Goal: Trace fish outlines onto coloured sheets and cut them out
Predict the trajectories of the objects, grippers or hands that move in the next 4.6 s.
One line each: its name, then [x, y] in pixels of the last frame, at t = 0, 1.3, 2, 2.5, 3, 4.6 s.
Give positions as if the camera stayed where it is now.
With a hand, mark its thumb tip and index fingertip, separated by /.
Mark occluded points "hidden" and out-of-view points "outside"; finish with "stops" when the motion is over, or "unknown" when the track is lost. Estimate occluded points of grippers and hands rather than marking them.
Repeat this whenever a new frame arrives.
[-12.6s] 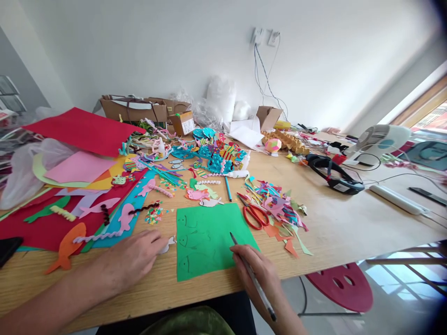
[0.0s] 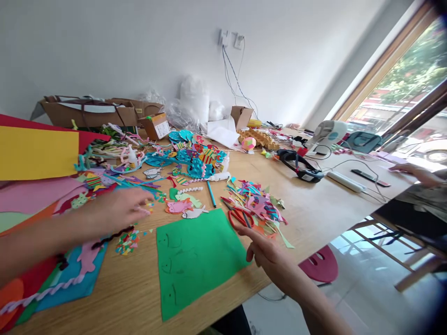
green sheet with fish outlines: [198, 258] hidden [200, 269] [203, 253] [161, 266] [144, 223]
clear pen with black tip: hidden [246, 241] [263, 250] stops
red-handled scissors: [240, 215] [240, 215] [240, 215] [240, 215] [240, 215] [256, 245]
right hand: [253, 244]/[235, 227] [260, 249]/[250, 245] [238, 264]/[218, 250] [222, 248]/[216, 231] [196, 264]/[190, 244] [246, 226]/[240, 245]

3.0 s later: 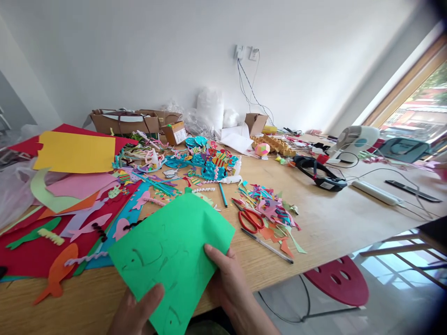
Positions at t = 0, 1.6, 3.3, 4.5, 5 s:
green sheet with fish outlines: [175, 256] [166, 216] hidden [204, 204] [208, 210]
red-handled scissors: [249, 218] [261, 235] [245, 303] [244, 289] [248, 289]
right hand: [207, 246]/[202, 232] [252, 218]/[247, 236] [223, 284]/[218, 287] [225, 261]/[221, 284] [231, 261]/[216, 282]

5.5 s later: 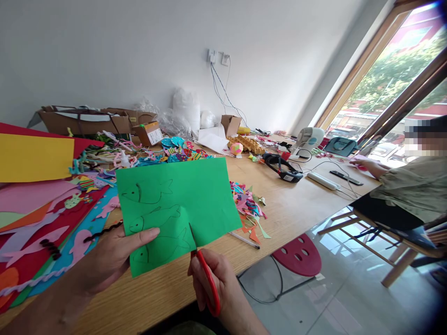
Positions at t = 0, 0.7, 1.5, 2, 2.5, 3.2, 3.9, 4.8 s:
green sheet with fish outlines: [175, 212] [171, 208] [174, 216] [171, 218] [173, 227] [169, 240] [168, 247] [165, 258]
red-handled scissors: [206, 274] [223, 282] [210, 266] [204, 267] [205, 267] [205, 265] stops
left hand: [161, 227]/[166, 210] [158, 225]/[160, 203] [163, 232]/[170, 216] [160, 232]/[166, 216] [165, 242]/[168, 217] [168, 251]/[180, 239] [167, 259]/[178, 245] [166, 270]/[179, 256]
right hand: [193, 253]/[188, 278] [207, 261]/[204, 289] [196, 243]/[189, 272] [189, 247]/[188, 272] [190, 245]/[193, 277] [190, 244]/[189, 269] stops

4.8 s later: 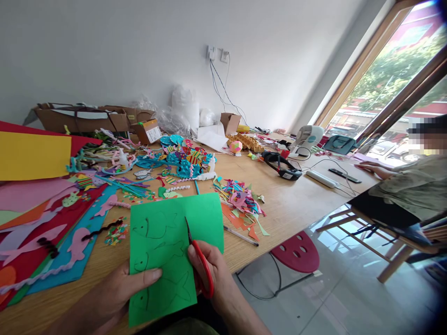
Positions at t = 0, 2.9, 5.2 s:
green sheet with fish outlines: [164, 256] [145, 268] [170, 264]
plain green offcut: hidden [201, 247] [14, 149]
red-handled scissors: [200, 262] [216, 265] hidden
left hand: [164, 267]/[178, 253] [150, 270]/[157, 258] [35, 140]/[5, 143]
right hand: [188, 244]/[189, 267] [214, 274]/[211, 264] unknown

